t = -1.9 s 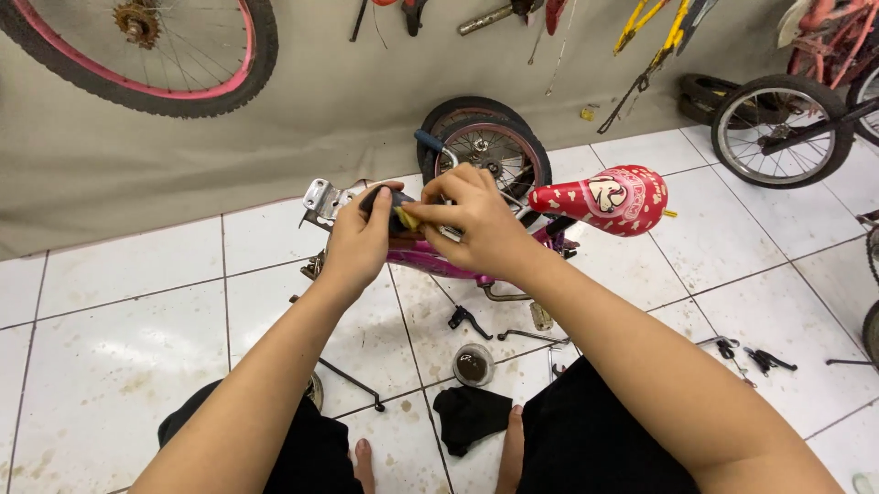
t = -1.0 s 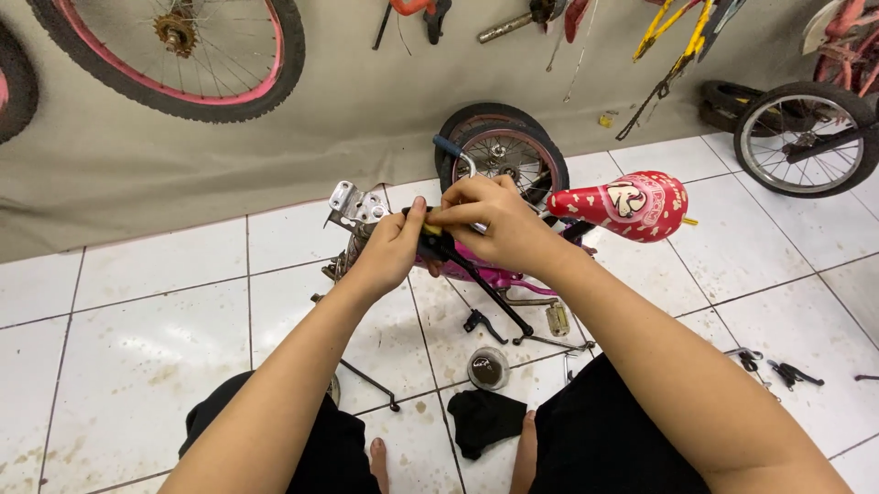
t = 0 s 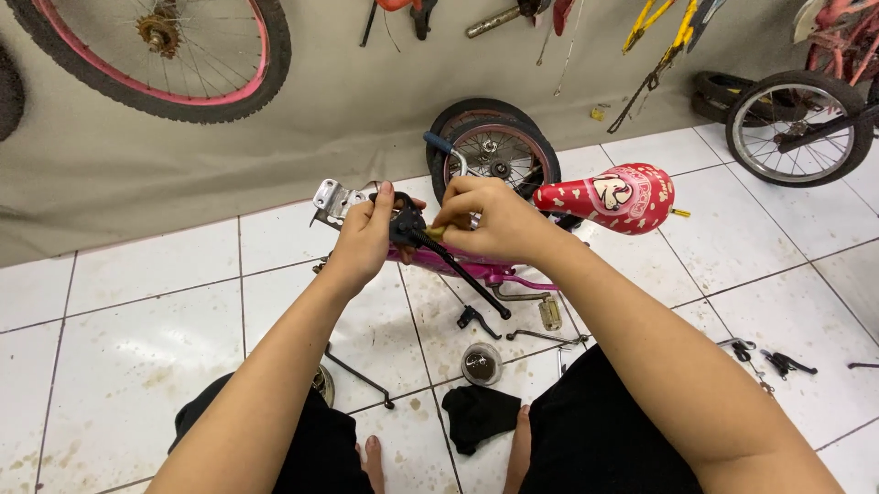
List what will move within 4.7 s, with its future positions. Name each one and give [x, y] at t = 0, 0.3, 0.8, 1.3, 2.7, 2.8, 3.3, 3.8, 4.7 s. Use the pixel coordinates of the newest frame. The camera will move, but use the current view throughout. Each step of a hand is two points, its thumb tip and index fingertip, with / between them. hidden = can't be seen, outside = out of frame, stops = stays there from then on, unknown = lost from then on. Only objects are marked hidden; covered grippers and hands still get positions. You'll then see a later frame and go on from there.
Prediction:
black bicycle kickstand: [435, 251] [442, 258] [431, 216] [428, 215] [429, 229] [424, 227] [415, 211] [423, 213] [409, 200]
small yellow sponge: [435, 233] [419, 215] [439, 153] [477, 118] [461, 196] [466, 186] [477, 155] [453, 175] [430, 185]
left hand: [387, 180]/[423, 212] [404, 185]/[429, 225] [446, 205]/[455, 238] [431, 214]/[445, 235] [437, 234]/[435, 253] [433, 231]/[432, 249] [413, 212]/[424, 240] [420, 216]/[430, 242] [411, 202]/[426, 227]
right hand: [451, 232]/[437, 231] [434, 221]/[418, 207] [455, 163]/[447, 149] [481, 131]/[488, 130] [463, 188]/[467, 193] [472, 175]/[471, 183] [488, 154]/[481, 161] [454, 175]/[458, 183] [445, 189]/[430, 184]

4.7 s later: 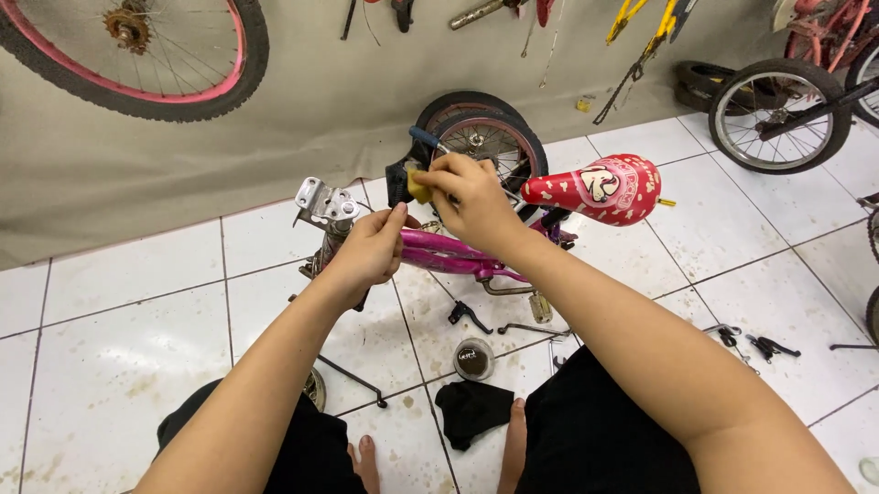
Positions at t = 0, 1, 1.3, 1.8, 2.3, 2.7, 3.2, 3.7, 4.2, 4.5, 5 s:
black bicycle kickstand: [397, 202] [415, 213] [417, 216] [414, 211] [414, 212] [408, 203] [414, 211] stops
small yellow sponge: [418, 187] [426, 170] [449, 162] [452, 177] [470, 169] [441, 177] [468, 153] [456, 171] [450, 177] [469, 158] [469, 157]
left hand: [398, 204]/[415, 229] [417, 219]/[422, 248] [420, 222]/[427, 245] [414, 219]/[423, 242] [413, 223]/[419, 248] [406, 213]/[416, 235] [414, 224]/[418, 243] [416, 223]/[421, 242] [411, 221]/[417, 243] [412, 222]/[418, 244] [411, 228]/[415, 250]
right hand: [433, 190]/[418, 185] [430, 184]/[424, 170] [452, 168]/[449, 156] [445, 187]/[444, 180] [469, 154]/[460, 149] [449, 185]/[434, 170] [465, 152]/[462, 143] [453, 174]/[448, 168] [444, 186]/[439, 181] [463, 162]/[457, 158] [466, 162]/[457, 157]

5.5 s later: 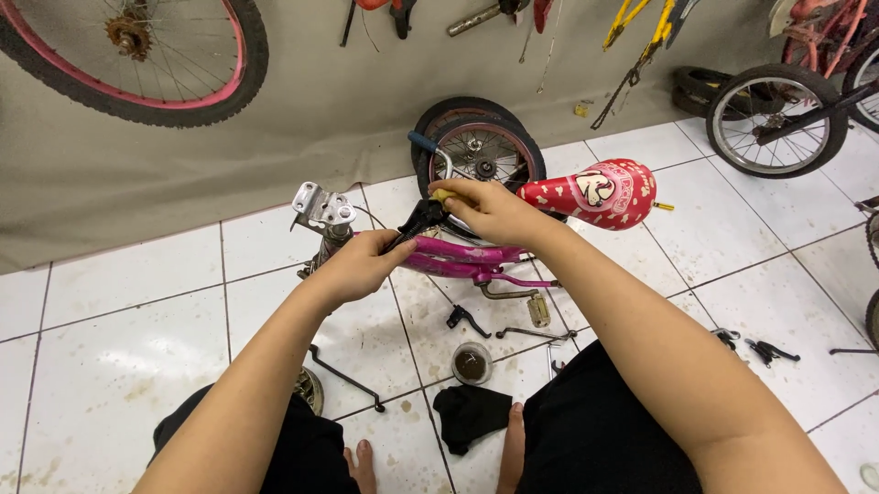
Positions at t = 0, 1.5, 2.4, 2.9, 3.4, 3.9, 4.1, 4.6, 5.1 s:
black bicycle kickstand: [409, 231] [406, 236] [388, 203] [403, 205] [399, 206] [396, 200] [406, 211] [399, 211] [410, 229]
small yellow sponge: [442, 196] [445, 207] [449, 180] [449, 182] [469, 158] [464, 151] [454, 169] [479, 139] [427, 185]
left hand: [408, 246]/[407, 262] [407, 252]/[402, 265] [381, 210]/[396, 236] [400, 217]/[414, 235] [392, 213]/[403, 242] [397, 217]/[403, 234] [403, 227]/[407, 242] [398, 226]/[402, 239] [423, 237]/[419, 225]
right hand: [451, 204]/[432, 186] [458, 210]/[450, 201] [455, 186]/[453, 176] [443, 182]/[443, 173] [466, 163]/[466, 154] [457, 162]/[459, 150] [445, 190]/[449, 176] [466, 158]/[475, 153] [437, 195]/[430, 181]

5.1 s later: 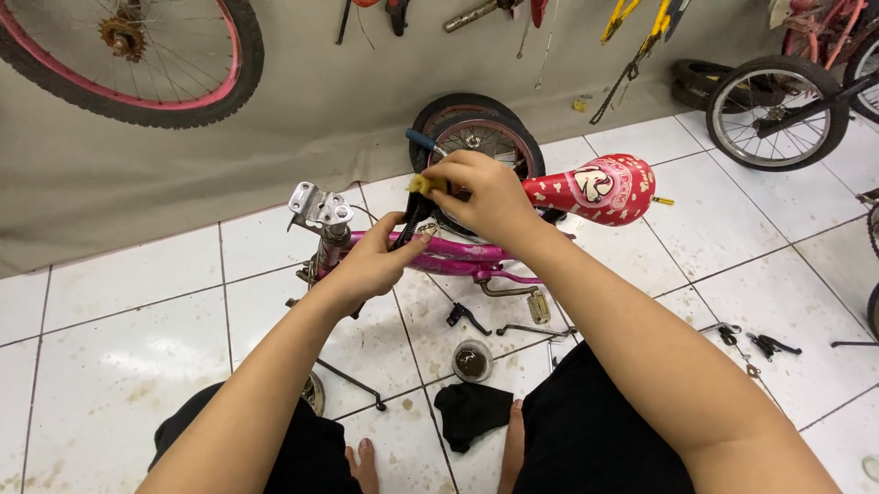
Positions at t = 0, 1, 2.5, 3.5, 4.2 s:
black bicycle kickstand: [408, 228] [391, 215] [310, 295] [356, 325] [353, 332]
small yellow sponge: [424, 184] [403, 214] hidden hidden hidden
dark metal ring wrench: hidden hidden hidden [614, 348] [649, 392]
left hand: [422, 236]/[417, 224] [409, 211]/[403, 246] [304, 317]/[306, 306] [349, 345]/[344, 343] [347, 355]/[344, 349]
right hand: [434, 194]/[428, 180] [417, 231]/[407, 222] [568, 337]/[562, 327] [628, 374]/[624, 359] [678, 428]/[673, 392]

